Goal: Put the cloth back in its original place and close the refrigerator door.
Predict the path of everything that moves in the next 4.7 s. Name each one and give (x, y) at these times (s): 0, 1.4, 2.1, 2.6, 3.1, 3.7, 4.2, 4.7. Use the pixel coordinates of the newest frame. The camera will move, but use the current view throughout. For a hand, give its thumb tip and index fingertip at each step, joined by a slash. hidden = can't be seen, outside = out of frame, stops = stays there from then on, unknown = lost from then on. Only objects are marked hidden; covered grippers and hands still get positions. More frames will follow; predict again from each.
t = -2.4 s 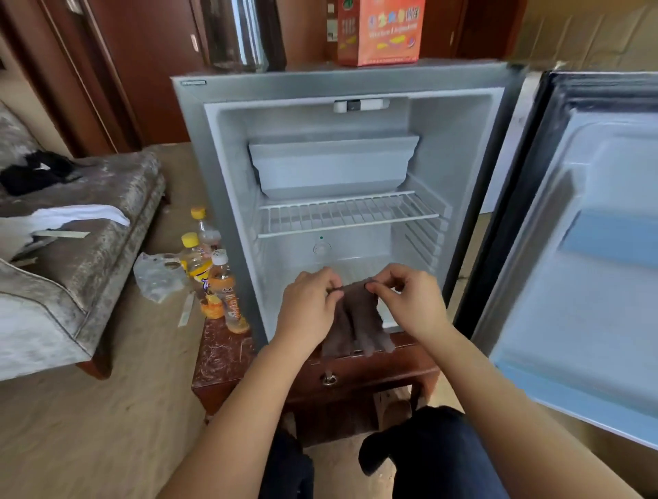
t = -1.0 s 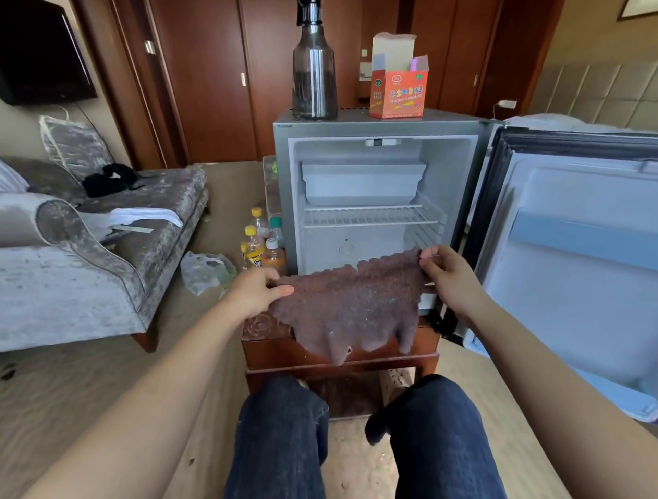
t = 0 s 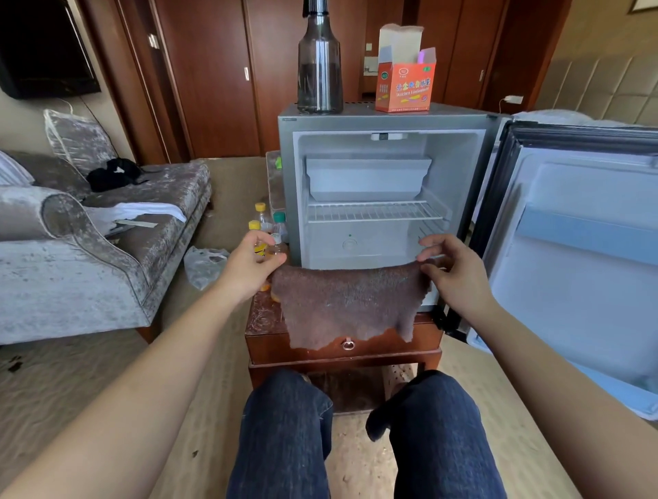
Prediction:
brown cleaning cloth: (350, 302) (351, 304) (332, 299) (329, 293) (312, 268) (133, 174) (47, 161) (128, 142)
left hand: (284, 254)/(278, 245) (289, 275)/(290, 259) (270, 297)/(272, 277) (254, 284)/(254, 295) (270, 250)/(275, 256) (139, 144)/(128, 154) outside/(9, 124) (99, 124)/(97, 130)
right hand: (428, 266)/(420, 243) (412, 271)/(425, 246) (403, 296)/(392, 275) (392, 271)/(394, 272) (345, 240)/(347, 246) (152, 133)/(124, 132) (66, 137)/(66, 141) (137, 123)/(150, 129)

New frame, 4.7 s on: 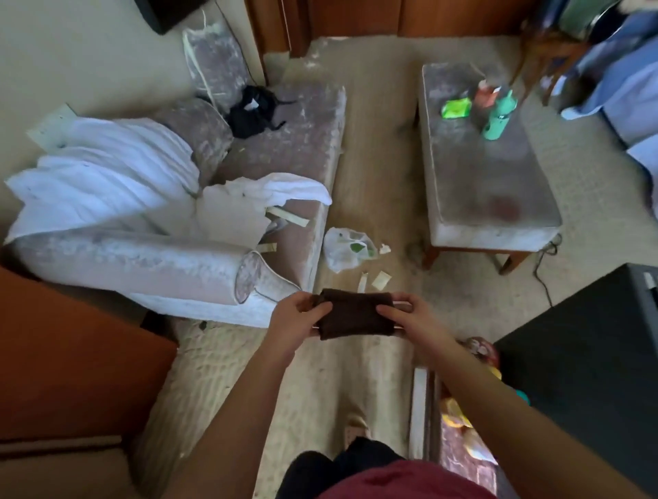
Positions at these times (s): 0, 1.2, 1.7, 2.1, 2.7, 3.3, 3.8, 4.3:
brown cleaning cloth: (355, 314) (488, 188) (488, 205) stops
left hand: (328, 306)/(322, 304) (482, 171)/(478, 171) (480, 189)/(484, 189) (485, 159)/(482, 165) (453, 193)/(454, 200) (652, 496)/outside outside outside
right hand: (376, 308)/(385, 300) (505, 186)/(506, 180) (499, 206)/(499, 207) (518, 175)/(518, 177) (471, 224)/(468, 229) outside outside outside

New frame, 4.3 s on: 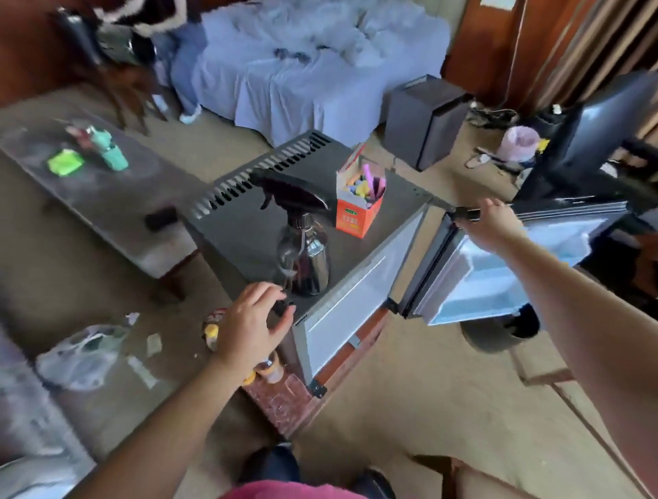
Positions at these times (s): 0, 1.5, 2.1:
mini refrigerator door: (509, 262) (415, 327) (388, 309)
left hand: (292, 303)/(283, 300) (292, 315)/(289, 293) (299, 334)/(287, 300)
right hand: (458, 219)/(478, 210) (440, 315)/(441, 289) (360, 307)/(388, 264)

